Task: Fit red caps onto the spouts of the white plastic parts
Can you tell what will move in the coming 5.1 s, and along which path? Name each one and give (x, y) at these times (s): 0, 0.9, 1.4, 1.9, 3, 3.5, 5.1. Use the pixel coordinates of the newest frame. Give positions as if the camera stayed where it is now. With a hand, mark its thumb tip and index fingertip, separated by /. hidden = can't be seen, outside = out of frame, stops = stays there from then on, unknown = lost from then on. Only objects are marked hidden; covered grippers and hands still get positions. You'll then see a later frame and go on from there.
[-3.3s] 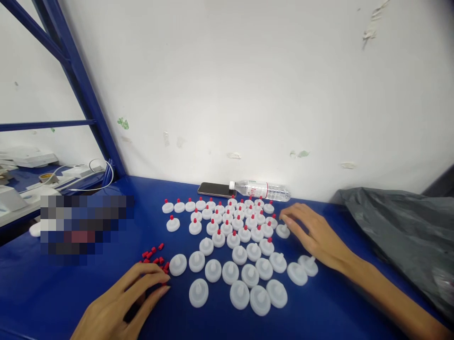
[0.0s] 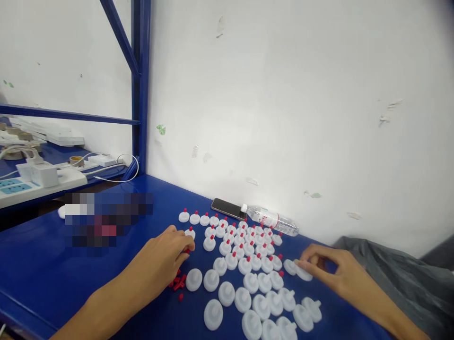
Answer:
white plastic spouted part: (303, 271) (295, 285) (295, 285) (295, 285) hidden hidden hidden
white plastic spouted part: (275, 263) (277, 263) (249, 319) (252, 293) (282, 280) stops
white plastic spouted part: hidden hidden (277, 261) (277, 261) (277, 261) (280, 260) (299, 257)
small red cap: (280, 256) (281, 257) (238, 320) hidden hidden hidden hidden
left hand: (181, 250)/(190, 255) (191, 250)/(194, 262) (237, 328)/(235, 308) unknown
right hand: (296, 262)/(303, 270) (284, 266)/(284, 267) (244, 333)/(249, 324) (267, 299)/(259, 290) (283, 271)/(286, 278) (282, 266)/(274, 257) (296, 262)/(291, 250)

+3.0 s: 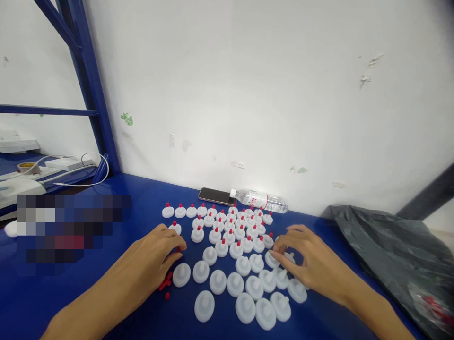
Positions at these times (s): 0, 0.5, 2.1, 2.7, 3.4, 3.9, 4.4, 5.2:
white plastic spouted part: (267, 241) (269, 241) (284, 236) (276, 237) (277, 240) stops
white plastic spouted part: (258, 245) (258, 245) (258, 245) (258, 245) (260, 244) (244, 288) (275, 241) (262, 245)
left hand: (177, 248)/(184, 254) (181, 242)/(184, 254) (169, 247)/(167, 264) (172, 240)/(179, 245) (175, 237)/(181, 244) (224, 288)/(222, 272) (180, 256)/(176, 279) (175, 242)/(182, 249)
right hand: (273, 251)/(276, 256) (271, 245)/(264, 237) (284, 240)/(278, 229) (276, 232)/(275, 232) (268, 251)/(257, 240) (249, 295)/(240, 290) (273, 251)/(267, 235) (264, 243)/(261, 240)

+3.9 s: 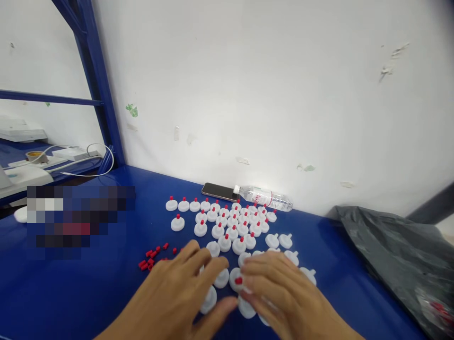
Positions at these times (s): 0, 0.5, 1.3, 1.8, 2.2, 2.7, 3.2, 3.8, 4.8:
white plastic spouted part: (247, 284) (280, 239) (265, 242) hidden hidden hidden hidden hidden hidden
white plastic spouted part: (250, 242) (250, 242) (250, 242) (250, 241) (263, 247) (244, 292) (285, 226) (258, 237) hidden
small red cap: hidden hidden hidden hidden hidden (242, 241) (242, 241) (242, 241) (240, 273)
left hand: (228, 283)/(225, 268) (183, 250)/(179, 271) (178, 236)/(185, 242) (183, 234)/(189, 245) (203, 246)/(207, 243) (228, 284)/(228, 287) (175, 224)/(173, 235) (175, 230)/(182, 238) (176, 231)/(192, 233)
right hand: (253, 291)/(243, 286) (278, 248)/(272, 233) (268, 240)/(264, 237) (263, 256)/(246, 238) (267, 256)/(255, 251) (247, 307)/(239, 311) (283, 237)/(276, 219) (261, 240)/(258, 240) (251, 266)/(238, 238)

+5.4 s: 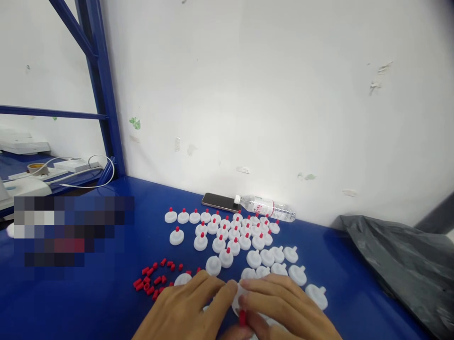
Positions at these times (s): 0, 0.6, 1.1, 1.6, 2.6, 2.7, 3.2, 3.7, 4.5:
white plastic spouted part: (241, 304) (241, 296) (253, 265) (261, 244) hidden hidden hidden hidden hidden
white plastic spouted part: (226, 258) (226, 258) (226, 258) (226, 258) (226, 258) (226, 258) (223, 252) (214, 262) (260, 210)
small red cap: hidden (228, 251) (228, 251) (228, 251) (228, 251) (228, 251) (225, 243) (203, 264) hidden

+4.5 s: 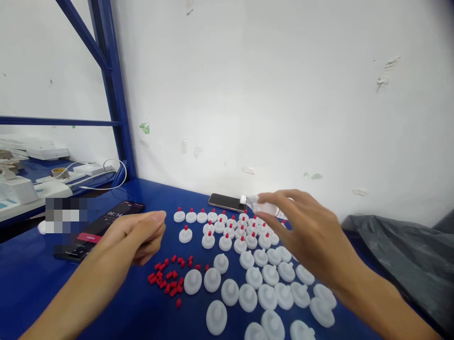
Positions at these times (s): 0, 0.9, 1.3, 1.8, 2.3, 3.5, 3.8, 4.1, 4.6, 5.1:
white plastic spouted part: (264, 207) (238, 261) (239, 266) stops
white plastic spouted part: hidden hidden hidden (245, 241) (242, 241) (222, 259) (263, 205) (253, 227) (246, 240) hidden
left hand: (173, 213)/(148, 245) (184, 256)/(205, 256) (187, 255)/(201, 261) (178, 260)/(202, 258) (195, 250)/(208, 249) (214, 255)/(209, 266) (170, 210)/(149, 249) (179, 236)/(188, 239) (179, 244)/(186, 250) (176, 252)/(187, 261)
right hand: (261, 216)/(254, 208) (233, 257)/(234, 262) (246, 235)/(243, 233) (247, 236)/(245, 238) (241, 241)/(239, 245) (219, 270)/(206, 244) (269, 211)/(254, 203) (246, 226)/(243, 226) (239, 238)/(237, 238) (253, 222)/(250, 226)

